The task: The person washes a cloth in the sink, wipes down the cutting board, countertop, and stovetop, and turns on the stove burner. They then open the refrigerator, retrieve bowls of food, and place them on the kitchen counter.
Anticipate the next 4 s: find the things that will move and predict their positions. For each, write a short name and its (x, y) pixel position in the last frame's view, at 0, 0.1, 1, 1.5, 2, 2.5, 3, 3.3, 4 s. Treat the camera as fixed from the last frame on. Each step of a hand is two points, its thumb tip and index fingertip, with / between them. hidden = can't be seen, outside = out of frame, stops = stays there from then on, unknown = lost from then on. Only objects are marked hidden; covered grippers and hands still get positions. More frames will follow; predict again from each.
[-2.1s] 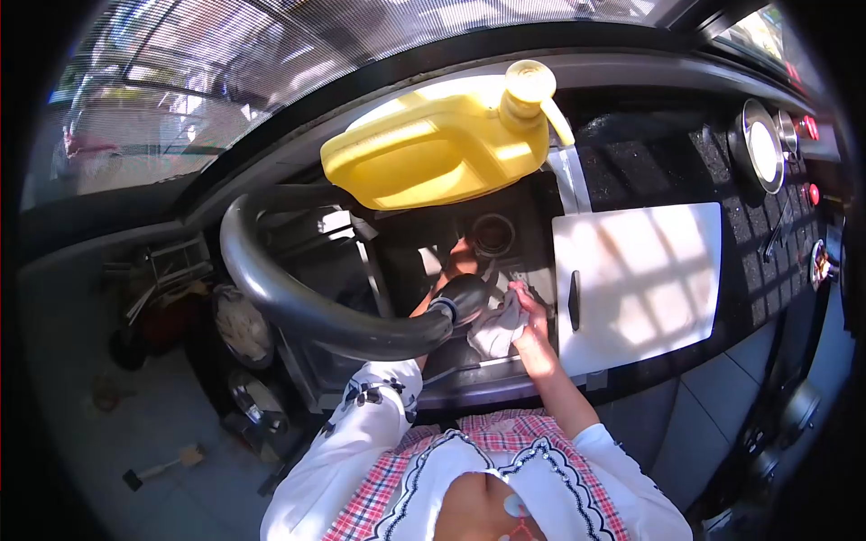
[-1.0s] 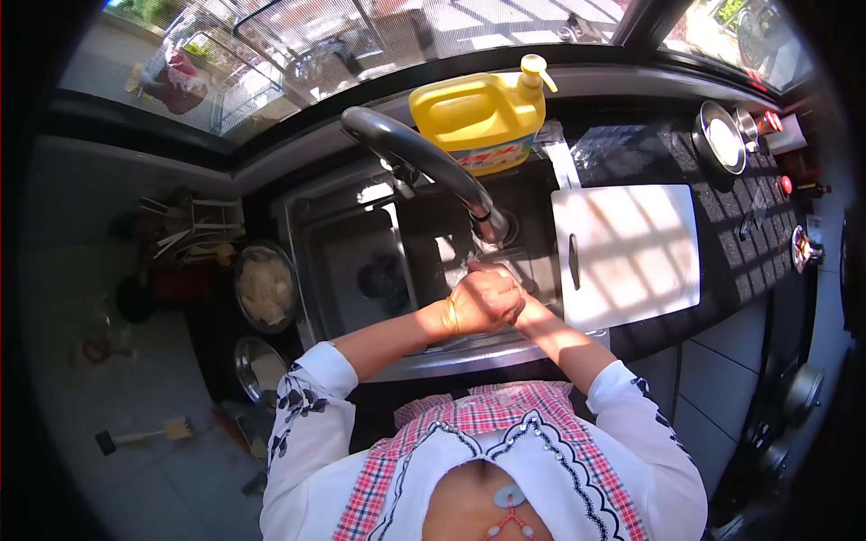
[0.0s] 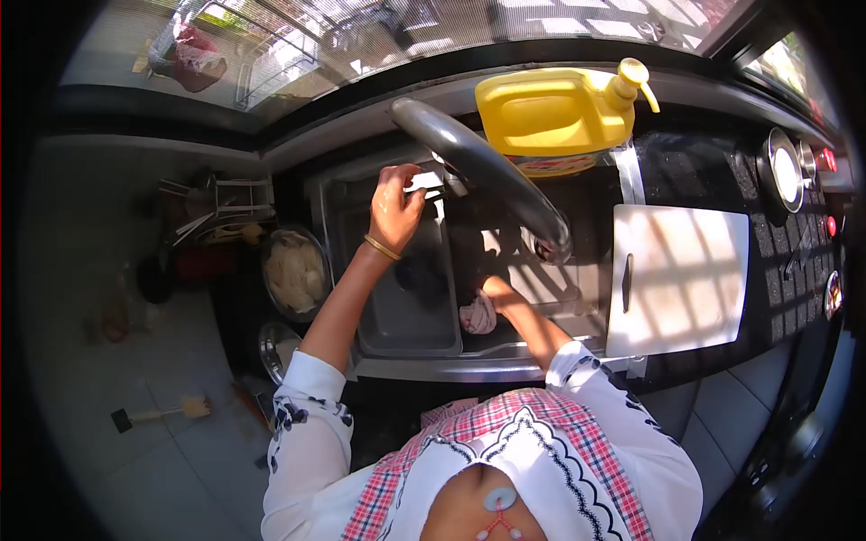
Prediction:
white and pink cloth: (478, 315) (471, 317) (518, 307) (527, 372) (547, 432) (551, 394) (537, 400) (530, 402) (517, 407)
metal faucet lever: (426, 183) (425, 181) (433, 184) (443, 201) (443, 201) (443, 201) (443, 201) (443, 201) hidden
left hand: (420, 192)/(416, 173) (419, 191)/(416, 172) (430, 188)/(422, 183) (520, 339)/(548, 327) (568, 455)/(594, 464) (575, 453)/(593, 451) (567, 359)/(571, 347) (567, 423)/(593, 420) (510, 409)/(529, 393)
right hand: (470, 289)/(469, 291) (462, 282)/(460, 282) (537, 276)/(529, 271) (540, 384)/(545, 377) (570, 331)/(555, 358) (487, 339)/(493, 331) (503, 308)/(515, 294) (548, 345)/(545, 343) (531, 421)/(532, 408)

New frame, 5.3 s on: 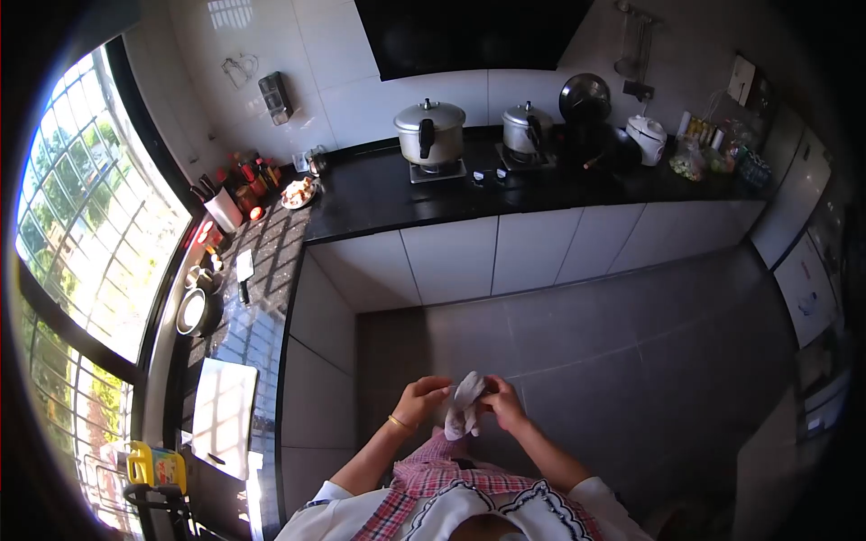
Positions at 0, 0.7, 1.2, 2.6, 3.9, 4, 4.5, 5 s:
white and pink cloth: (464, 404) (466, 195) (457, 186) (504, 155) (546, 181) (523, 160) (502, 156) (484, 154)
left hand: (447, 391)/(449, 384) (414, 262)/(415, 262) (409, 280)/(408, 283) (462, 271)/(459, 274) (480, 264)/(478, 267) (478, 269)/(475, 272) unknown
right hand: (481, 398)/(479, 378) (472, 192)/(469, 185) (458, 199)/(453, 189) (507, 152)/(505, 142) (544, 176)/(540, 167) (524, 155)/(519, 145) unknown

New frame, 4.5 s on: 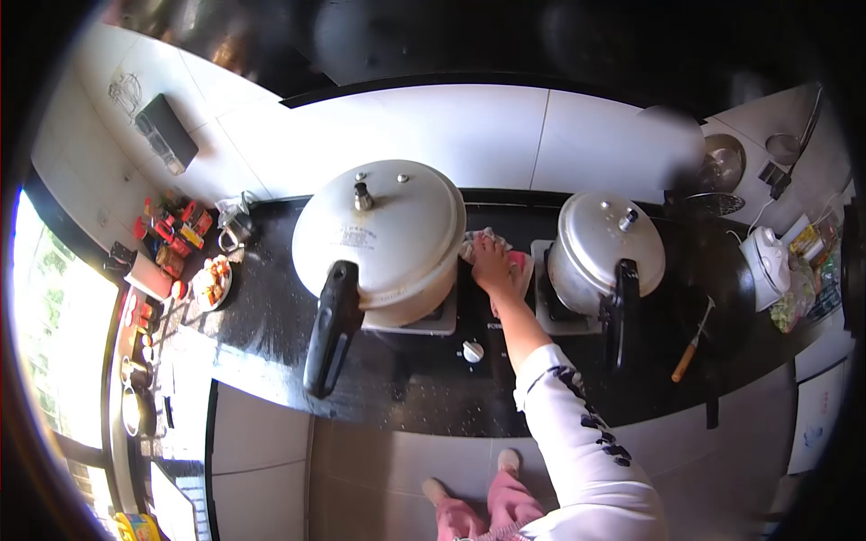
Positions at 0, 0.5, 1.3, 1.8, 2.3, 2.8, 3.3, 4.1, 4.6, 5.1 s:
white and pink cloth: (525, 327) (502, 284) (615, 336) (618, 306) (619, 277) (629, 349) (565, 445) outside outside outside

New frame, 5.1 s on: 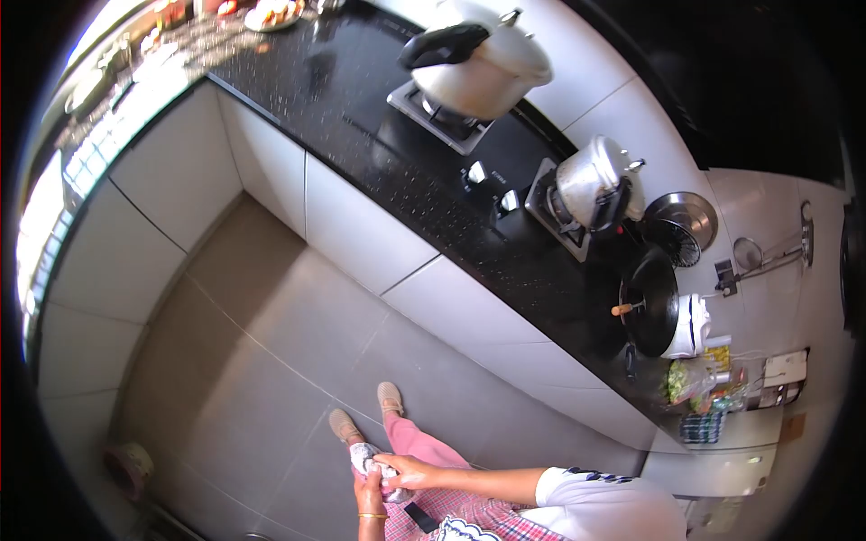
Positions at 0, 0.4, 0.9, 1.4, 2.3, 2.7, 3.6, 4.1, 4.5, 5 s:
white and pink cloth: (371, 465) (400, 452) (581, 427) (639, 375) stops
silver stove knob: (510, 200) (510, 200) (510, 200) (510, 201) (510, 203) (506, 189) (499, 182) stops
left hand: (375, 468)/(371, 458) (420, 469)/(414, 460) (587, 428)/(574, 422) (627, 365)/(614, 361) (516, 217)/(506, 216) (521, 200)/(504, 198) (510, 194)/(496, 189) (507, 192)/(495, 190) (497, 186)/(484, 183) (499, 188)/(489, 189)
right hand: (384, 485)/(373, 460) (432, 495)/(422, 468) (617, 434)/(610, 420) (647, 377)/(653, 369) (557, 475)/(554, 475) (497, 497)/(492, 496) (505, 486)/(497, 485) (508, 482)/(500, 482) stops

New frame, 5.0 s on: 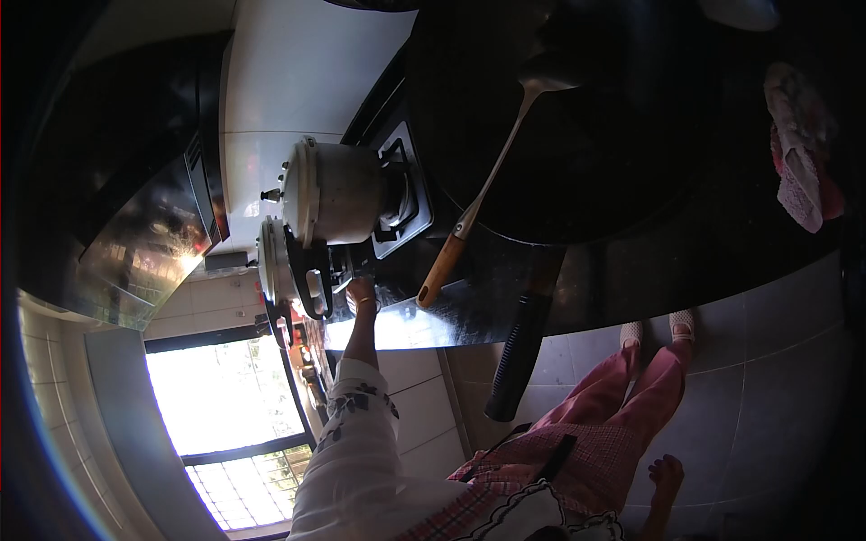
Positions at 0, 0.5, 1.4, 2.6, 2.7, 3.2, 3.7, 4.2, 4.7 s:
white and pink cloth: (802, 146) (802, 146) (802, 146) (802, 146) (802, 146) (802, 146) (802, 146) (793, 141) (785, 162)
left hand: (362, 278)/(364, 285) (363, 278)/(365, 281) (363, 278)/(364, 280) (364, 277)/(364, 278) (364, 277)/(365, 278) (364, 278)/(365, 280) (368, 296)/(369, 297) (433, 403)/(432, 398) (486, 474)/(486, 470)
right hand: (666, 460)/(665, 456) (667, 459)/(666, 455) (667, 457)/(666, 453) (667, 455)/(667, 451) (667, 456)/(666, 451) (668, 457)/(667, 453) (691, 467)/(693, 460) unknown

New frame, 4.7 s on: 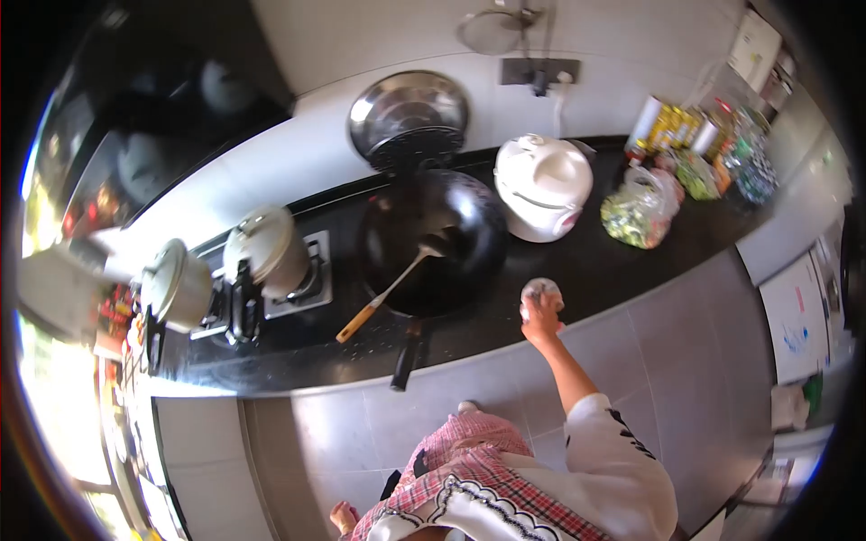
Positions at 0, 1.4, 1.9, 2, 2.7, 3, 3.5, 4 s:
white and pink cloth: (541, 299) outside (192, 519) (185, 513) (151, 486) (140, 479) (124, 489) (132, 522)
left hand: (347, 502)/(346, 500) outside outside outside outside outside outside outside
right hand: (527, 323)/(525, 297) outside (187, 516)/(188, 517) (181, 509)/(181, 508) (161, 486)/(154, 483) (148, 476)/(142, 475) (137, 494)/(133, 491) outside

